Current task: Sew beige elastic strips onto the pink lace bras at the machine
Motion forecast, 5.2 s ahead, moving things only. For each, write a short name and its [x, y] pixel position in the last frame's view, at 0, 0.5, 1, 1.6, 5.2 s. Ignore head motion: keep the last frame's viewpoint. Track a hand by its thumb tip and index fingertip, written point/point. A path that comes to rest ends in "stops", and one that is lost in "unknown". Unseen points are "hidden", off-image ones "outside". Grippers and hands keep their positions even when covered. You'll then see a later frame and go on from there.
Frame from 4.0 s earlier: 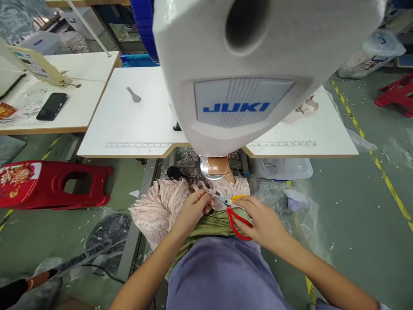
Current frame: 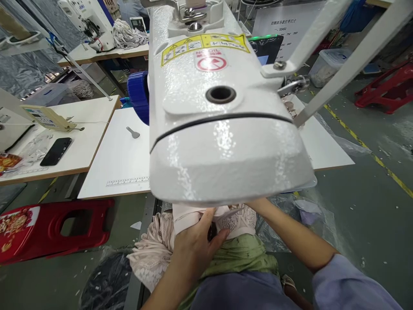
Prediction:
pink lace bra: [216, 219] [216, 220] [216, 220] [215, 219] [230, 196]
left hand: [218, 227]/[212, 199] [218, 227]/[212, 200] [213, 230]/[208, 203] [218, 229]/[213, 201] [163, 296]/outside

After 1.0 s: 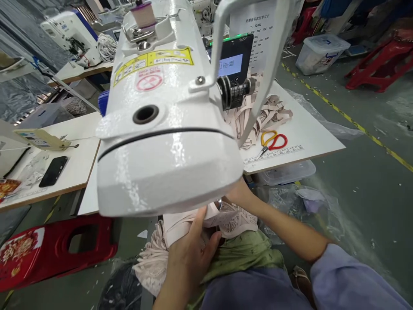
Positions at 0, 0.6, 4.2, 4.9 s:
pink lace bra: [216, 220] [214, 219] [230, 194] [230, 194]
pink lace bra: hidden hidden [168, 304] [256, 243]
left hand: [210, 231]/[204, 205] [215, 229]/[208, 202] [169, 302]/outside [249, 229]/[245, 239]
right hand: [207, 176]/[206, 174] [220, 180]/[220, 179] [205, 280]/[197, 251] [238, 119]/[247, 129]

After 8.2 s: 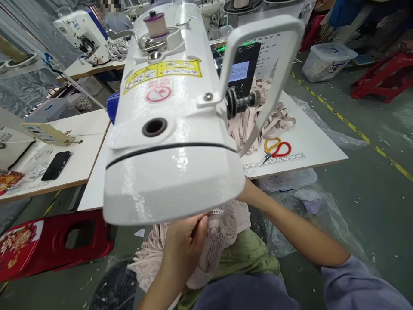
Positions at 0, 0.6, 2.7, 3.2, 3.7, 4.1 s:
pink lace bra: [216, 237] [213, 233] [205, 237] [210, 234] [214, 227] [222, 240]
left hand: [205, 216]/[214, 211] [198, 216]/[206, 210] [188, 215]/[193, 216] [193, 210]/[196, 221] [193, 211]/[193, 212] [214, 221]/[213, 223]

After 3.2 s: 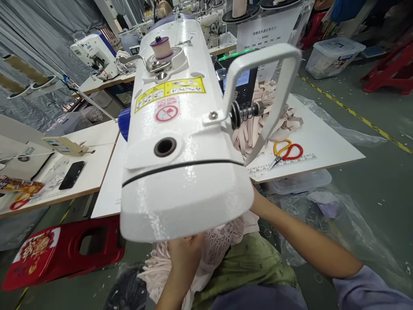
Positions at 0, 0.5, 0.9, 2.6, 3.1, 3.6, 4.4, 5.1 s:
pink lace bra: [219, 243] [223, 236] [231, 248] [222, 291] stops
pink lace bra with strap: hidden hidden hidden [265, 133] [299, 180] [255, 258] [221, 241] [210, 241]
left hand: [200, 218]/[204, 229] [200, 218]/[201, 219] [222, 229]/[222, 231] unknown

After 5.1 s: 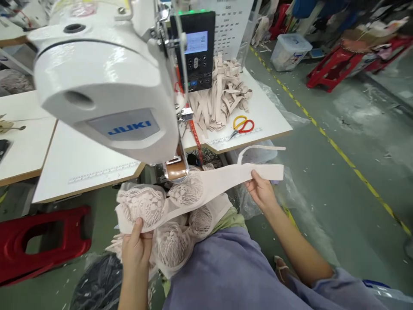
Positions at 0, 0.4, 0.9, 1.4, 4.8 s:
pink lace bra with strap: [174, 198] [174, 199] [175, 198] [174, 199] [187, 210]
left hand: [142, 214]/[140, 211] [138, 216]/[134, 210] [141, 213]/[136, 207] [139, 217]/[137, 211] [138, 219]/[136, 219]
right hand: [249, 169]/[252, 164] [252, 174]/[254, 171] [262, 180]/[268, 182] [266, 179]/[272, 180] [225, 198]/[223, 195]

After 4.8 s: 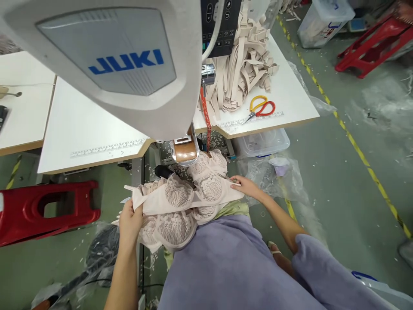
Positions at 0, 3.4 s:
pink lace bra with strap: [192, 195] [218, 196]
left hand: [142, 199]/[141, 198] [215, 204]/[210, 205]
right hand: [231, 186]/[229, 183] [207, 45]/[234, 26]

